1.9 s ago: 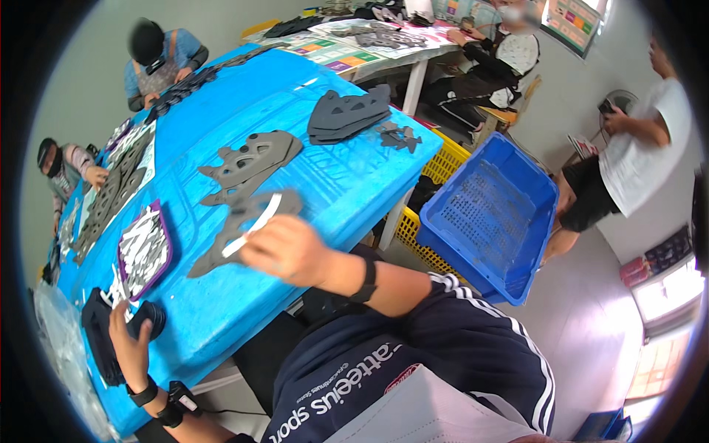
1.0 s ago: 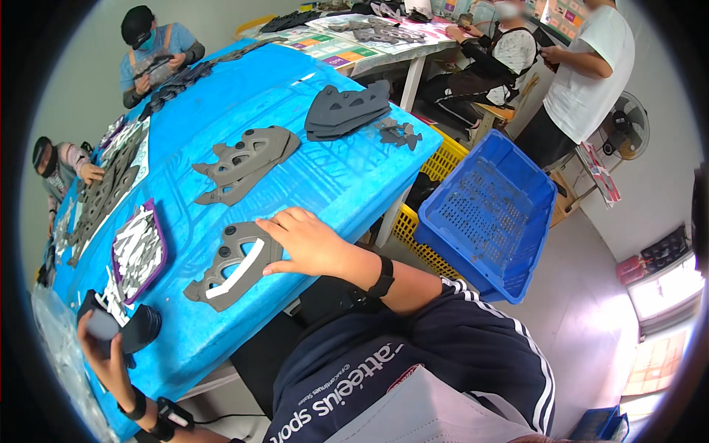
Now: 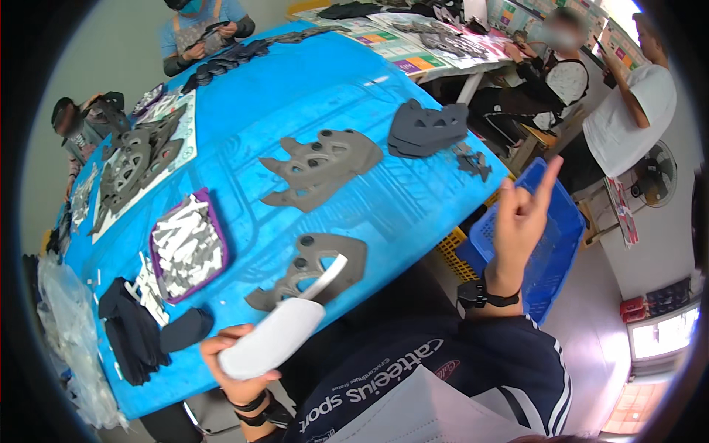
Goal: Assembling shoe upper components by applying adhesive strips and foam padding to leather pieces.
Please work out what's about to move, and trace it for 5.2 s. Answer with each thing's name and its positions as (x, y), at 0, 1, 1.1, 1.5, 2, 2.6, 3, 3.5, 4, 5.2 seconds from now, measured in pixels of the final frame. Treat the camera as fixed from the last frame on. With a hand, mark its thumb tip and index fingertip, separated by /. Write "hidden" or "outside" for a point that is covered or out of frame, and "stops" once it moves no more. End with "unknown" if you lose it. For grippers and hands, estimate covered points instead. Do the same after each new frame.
grey leather shoe upper piece: (316, 269) (316, 269) (316, 269) (316, 269) (316, 269) (316, 269) (316, 269) (316, 269) (304, 271) (363, 253)
white and black oval foam pad: (271, 338) (290, 331) (296, 334) (310, 318) (321, 297) (313, 294) (315, 297) (317, 295) (306, 291) hidden
left hand: (281, 377)/(221, 336) (294, 367)/(239, 331) (296, 370)/(243, 332) (308, 349)/(256, 318) (306, 329)/(296, 303) (295, 328)/(284, 302) (296, 329)/(285, 305) (295, 329)/(287, 306) (301, 327)/(298, 304) (296, 358)/(208, 322)
right hand: (506, 185)/(544, 160) (353, 330)/(318, 275) (352, 332)/(325, 303) (354, 323)/(336, 302) (363, 288)/(346, 279) (355, 282)/(340, 276) (359, 285)/(338, 278) (359, 281)/(341, 276) (338, 314)/(320, 286) (406, 249)/(384, 245)

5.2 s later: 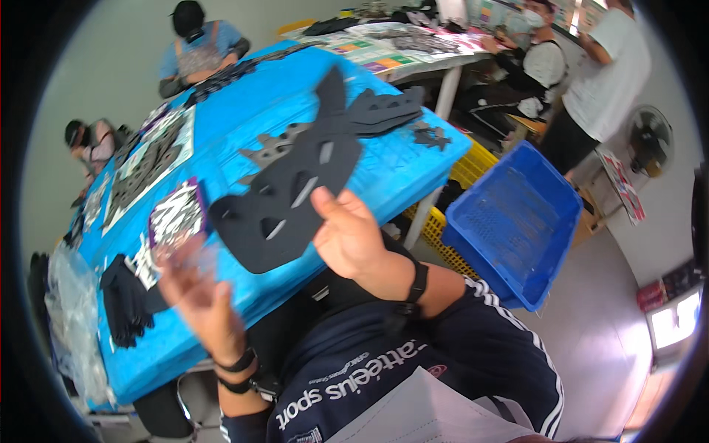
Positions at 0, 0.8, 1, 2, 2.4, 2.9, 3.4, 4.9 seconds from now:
grey leather shoe upper piece: (290, 194) (349, 144) (391, 91) (388, 105) stops
grey leather shoe upper piece: (271, 146) (271, 146) (271, 146) (268, 96) (234, 156) (275, 172) (286, 166) (232, 266)
left hand: (225, 282)/(168, 249) (286, 252)/(252, 211) (289, 223)/(262, 174) (266, 136)/(263, 136) (244, 196)/(258, 186) (214, 225)/(209, 205) (198, 226)/(198, 220) (247, 279)/(244, 279)
right hand: (322, 185)/(301, 180) (378, 137)/(384, 124) (415, 87)/(425, 83) (324, 177)/(317, 150) (312, 175)/(318, 157) (332, 185)/(342, 178) (336, 183)/(344, 178) (295, 246)/(293, 229)

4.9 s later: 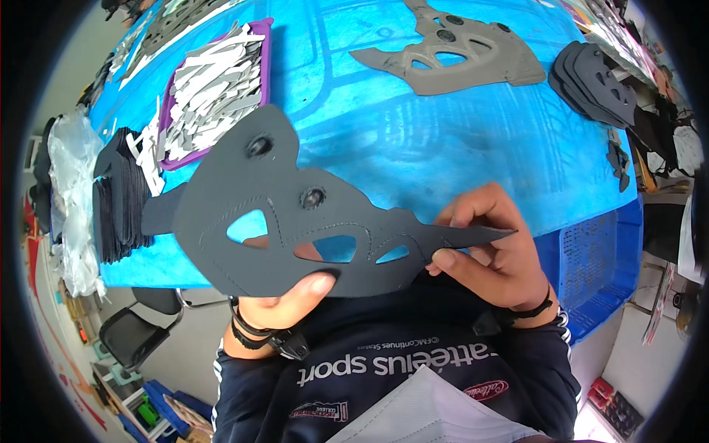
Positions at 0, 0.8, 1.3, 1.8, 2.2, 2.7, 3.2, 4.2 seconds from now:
grey leather shoe upper piece: (299, 227) (316, 215) (318, 214) (324, 219) (301, 224) (538, 95) (554, 102) (547, 104)
left hand: (326, 276)/(317, 263) (340, 260)/(324, 254) (339, 258)/(325, 250) (343, 259)/(336, 249) (340, 266)/(332, 248) (309, 250)/(289, 197) (216, 60)/(225, 42) (212, 72)/(208, 63)
right hand: (441, 255)/(451, 223) (426, 237)/(449, 235) (424, 234)/(446, 234) (423, 235)/(442, 231) (419, 246)/(439, 230) (553, 170)/(547, 168) (566, 147)/(561, 137) (544, 143)/(536, 136)

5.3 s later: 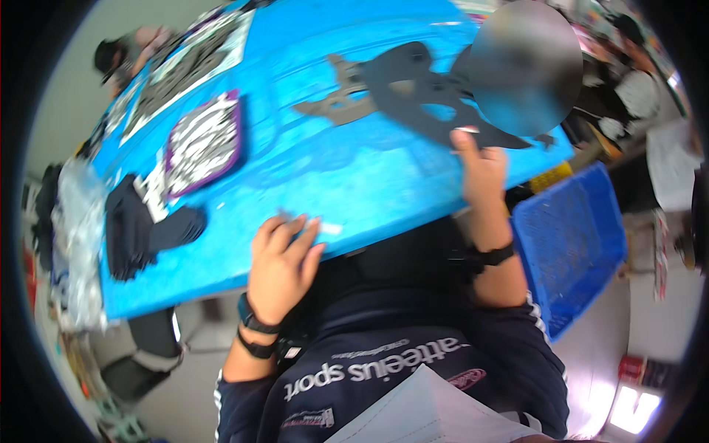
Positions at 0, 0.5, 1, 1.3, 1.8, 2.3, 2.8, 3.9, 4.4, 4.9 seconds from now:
grey leather shoe upper piece: (427, 97) (439, 101) (442, 97) (442, 95) (440, 98) (440, 103) (324, 189) (331, 220) stops
white adhesive strip: (310, 223) (310, 228) (306, 228) (299, 221) (332, 208) (332, 220) hidden (347, 224) stops
left hand: (317, 247)/(314, 223) (327, 255)/(331, 225) (339, 252)/(345, 231) (333, 249)/(338, 235) (313, 229)/(318, 216) (320, 247)/(330, 225) (269, 273)/(266, 206) (281, 244)/(273, 248) stops
right hand: (455, 131)/(452, 133) (462, 133)/(462, 129) (464, 132)/(464, 126) (462, 132)/(462, 128) (460, 134)/(460, 129) (464, 135)/(464, 130) (398, 203)/(392, 197) (397, 208)/(396, 197) (394, 208)/(390, 195) unknown

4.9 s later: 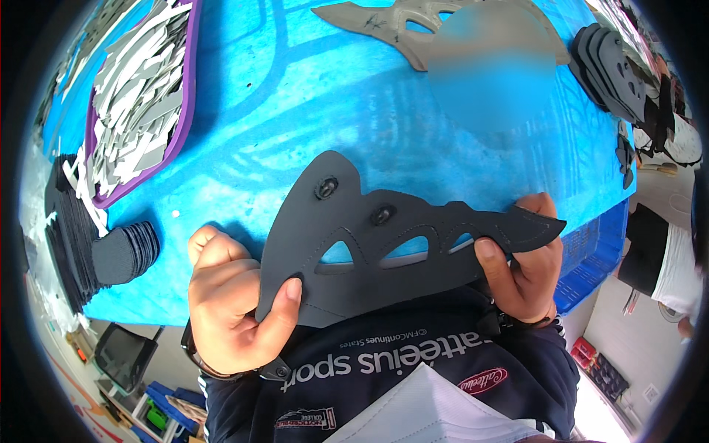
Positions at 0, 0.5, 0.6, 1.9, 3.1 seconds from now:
grey leather shoe upper piece: (373, 246) (374, 245) (375, 245) (321, 274) (435, 368)
left hand: (288, 284)/(281, 293) (290, 285)/(285, 296) (291, 285)/(285, 294) (267, 320)/(250, 264) (140, 260)/(113, 210)

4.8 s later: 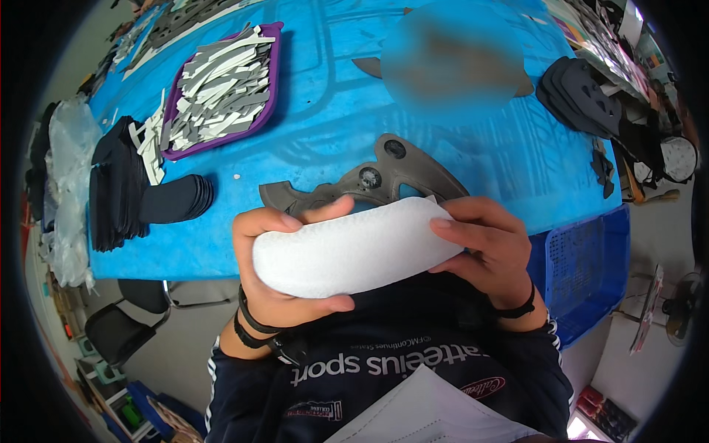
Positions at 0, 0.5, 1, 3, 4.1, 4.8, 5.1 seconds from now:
grey leather shoe upper piece: (377, 183) (377, 183) (377, 183) (386, 251) (578, 92) (613, 120) (613, 120)
white and black oval foam pad: (357, 248) (380, 226) (375, 219) hidden hidden hidden hidden
pair of grey leather shoe upper pieces: (454, 66) (454, 66) (454, 66) (454, 66) (462, 62) (417, 26) (460, 65)
left hand: (350, 312)/(279, 226) (340, 267)/(329, 219) (336, 263)/(326, 218) (327, 320)/(271, 306) (437, 97)/(431, 53) (355, 66)/(351, 48) (378, 91)/(375, 74)
right hand: (428, 264)/(425, 223) (445, 237)/(439, 215) (440, 232)/(433, 210) (458, 293)/(440, 256) (614, 109)/(639, 109) unknown

